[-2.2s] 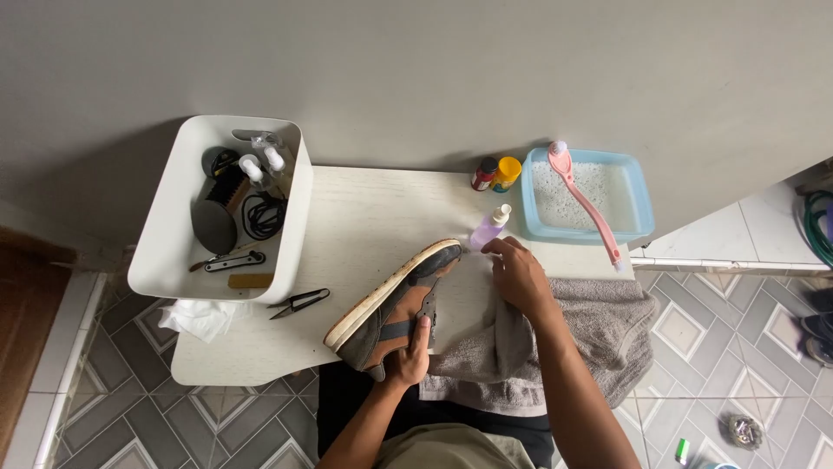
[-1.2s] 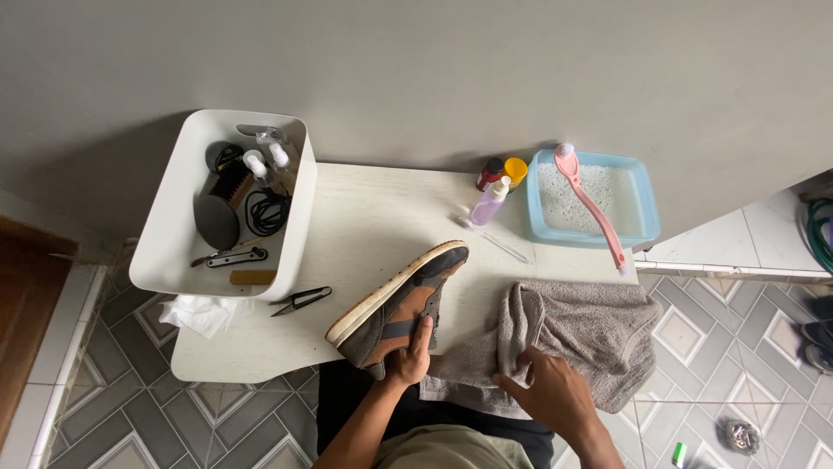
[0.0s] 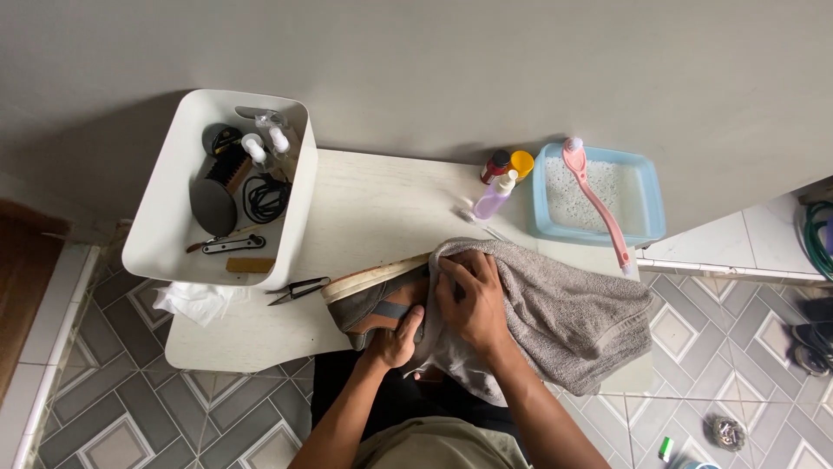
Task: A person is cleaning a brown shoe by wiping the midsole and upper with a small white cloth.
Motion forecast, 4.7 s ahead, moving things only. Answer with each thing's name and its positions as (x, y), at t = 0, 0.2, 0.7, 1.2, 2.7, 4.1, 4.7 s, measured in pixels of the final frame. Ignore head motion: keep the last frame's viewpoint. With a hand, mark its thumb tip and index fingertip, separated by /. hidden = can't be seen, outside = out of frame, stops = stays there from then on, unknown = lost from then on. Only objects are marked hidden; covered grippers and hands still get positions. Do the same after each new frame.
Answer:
right hand: (442, 276)/(441, 264) (469, 276)/(460, 267) (445, 276)/(451, 276) (467, 284)/(458, 276) (494, 279)/(493, 271) (460, 278)/(458, 267) (466, 276)/(460, 269)

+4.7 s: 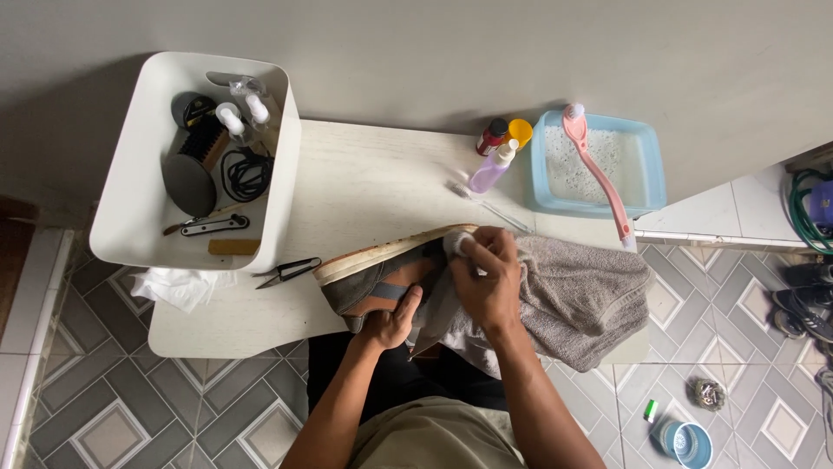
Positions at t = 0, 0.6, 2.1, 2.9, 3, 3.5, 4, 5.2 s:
brown and grey sneaker: (391, 271) (388, 272) (410, 250) (412, 236) (414, 238) (413, 238) (413, 239) (412, 226)
grey towel: (544, 297) (551, 298) (575, 328) (588, 318) stops
clear toothbrush: (491, 208) (491, 208) (491, 208) (491, 208) (491, 208) (475, 207) (590, 182) (510, 269)
left hand: (411, 310)/(428, 287) (414, 301)/(419, 292) (418, 261)/(410, 270) (396, 223)/(392, 232) (401, 221)/(391, 238) (388, 227)/(377, 253) (387, 228)/(375, 254) (382, 221)/(380, 236)
right hand: (464, 257)/(458, 250) (491, 258)/(489, 250) (593, 294)/(594, 282) (509, 244)/(509, 237) (508, 237)/(510, 220) (504, 220)/(493, 208) (607, 202)/(602, 191) (522, 297)/(519, 280)

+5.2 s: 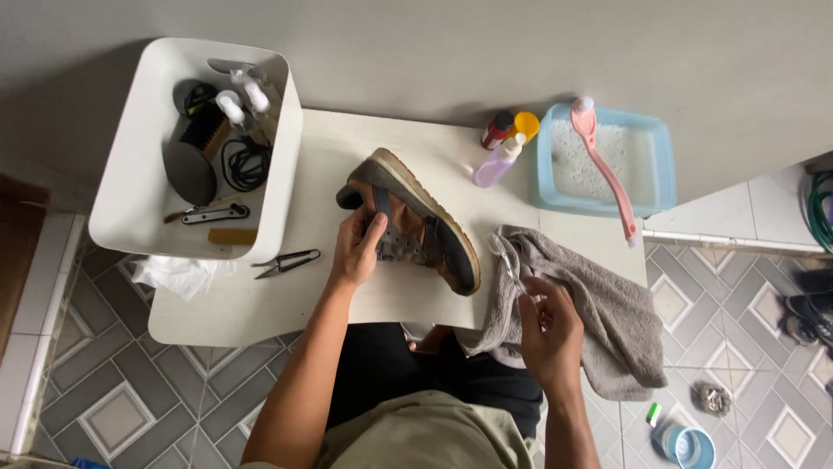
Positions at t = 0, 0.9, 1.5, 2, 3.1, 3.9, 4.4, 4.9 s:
brown and grey sneaker: (414, 223) (404, 271) (391, 277) (399, 279) (392, 273) (395, 283) (403, 286) (401, 285)
clear toothbrush: (513, 270) (502, 256) (486, 248) (485, 259) (468, 259) (451, 264) (463, 265) (485, 253)
left hand: (383, 216)/(382, 232) (424, 289)/(429, 273) (409, 296)/(416, 284) (432, 303)/(440, 308) (432, 298)/(430, 288) (433, 310)/(438, 291) (445, 300)/(441, 277) (454, 315)/(453, 302)
right hand: (526, 298)/(523, 280) (513, 285)/(506, 269) (497, 281)/(488, 261) (496, 288)/(490, 267) (483, 285)/(477, 266) (469, 292)/(462, 275) (482, 287)/(471, 274) (502, 277)/(491, 262)

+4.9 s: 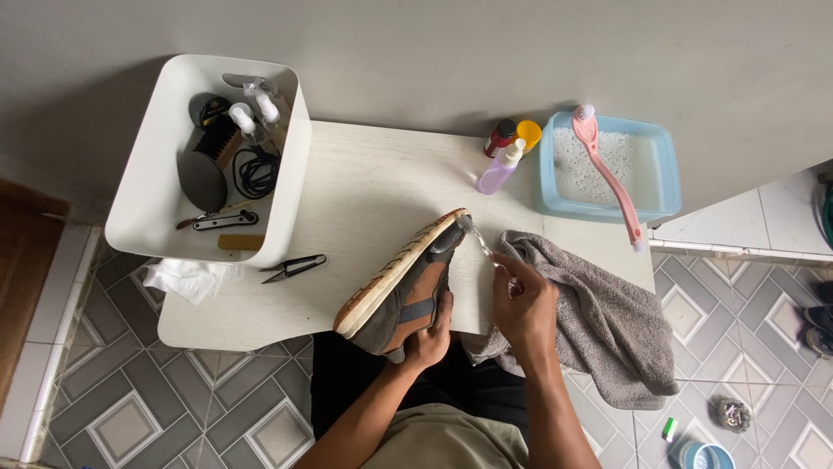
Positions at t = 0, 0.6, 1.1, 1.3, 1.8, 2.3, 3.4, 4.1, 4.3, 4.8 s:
clear toothbrush: (485, 249) (475, 241) (462, 250) (458, 258) (475, 243) (440, 264) (470, 254) (476, 249) (457, 265) (454, 269)
left hand: (457, 316)/(456, 303) (435, 308)/(438, 294) (442, 307)/(437, 291) (440, 307)/(437, 292) (446, 306)/(443, 296) (433, 293)/(436, 276) (455, 287)/(441, 258) (456, 309)/(450, 285) (449, 306)/(456, 285) (446, 311)/(457, 288)
right hand: (502, 272)/(492, 257) (483, 268)/(480, 251) (471, 275)/(466, 261) (468, 279)/(463, 263) (485, 263)/(479, 247) (459, 286)/(449, 273) (493, 270)/(478, 259) (494, 274)/(481, 262) (482, 286)/(470, 276) (481, 290)/(467, 281)

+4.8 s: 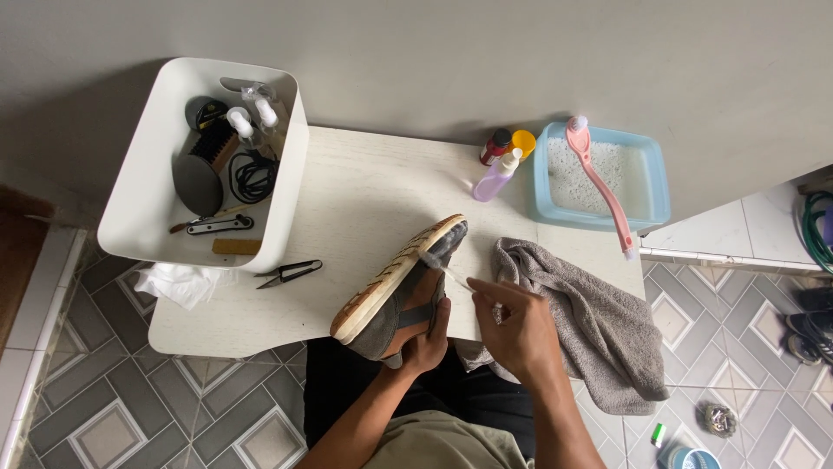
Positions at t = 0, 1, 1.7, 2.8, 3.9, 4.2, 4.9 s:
clear toothbrush: (454, 276) (481, 247) (463, 259) (478, 252) (474, 253) (475, 254) (455, 268)
left hand: (443, 318)/(455, 295) (450, 322)/(448, 305) (447, 311)/(445, 292) (450, 300)/(435, 271) (431, 308)/(442, 290) (438, 312)/(446, 296) (444, 308)/(446, 296)
right hand: (480, 298)/(466, 288) (502, 271)/(492, 257) (479, 283)/(470, 272) (498, 278)/(490, 263) (490, 276)/(485, 259) (489, 277)/(485, 259) (476, 288)/(468, 278)

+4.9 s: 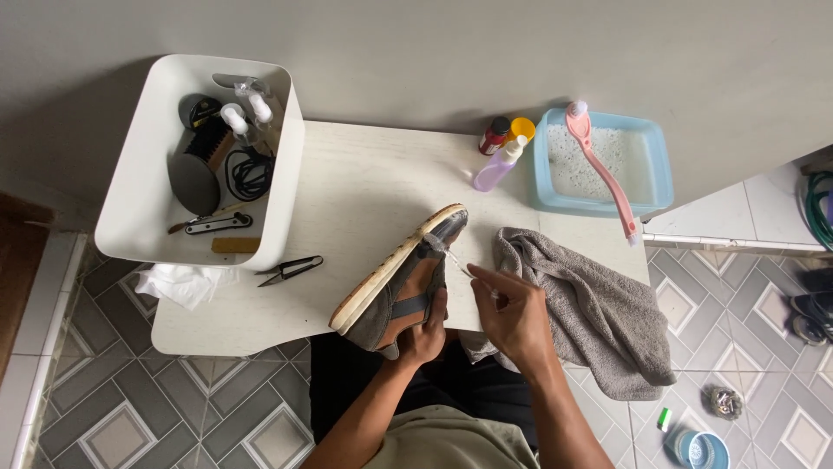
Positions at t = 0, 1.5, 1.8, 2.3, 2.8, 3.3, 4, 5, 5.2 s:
clear toothbrush: (456, 262) (444, 264) (448, 257) (480, 240) (455, 263) (456, 260) (463, 257) (466, 245) (473, 243)
left hand: (445, 303)/(447, 291) (430, 307)/(442, 291) (434, 293)/(441, 276) (440, 313)/(447, 299) (445, 295)/(439, 270) (450, 306)/(445, 284) (451, 293)/(446, 279) (441, 311)/(435, 297) (443, 307)/(437, 295)
right hand: (477, 282)/(469, 272) (459, 286)/(451, 272) (464, 283)/(456, 271) (498, 263)/(490, 247) (473, 282)/(461, 269) (476, 285)/(467, 271) (485, 280)/(474, 265) (474, 275)/(471, 259) (480, 271)/(476, 256)

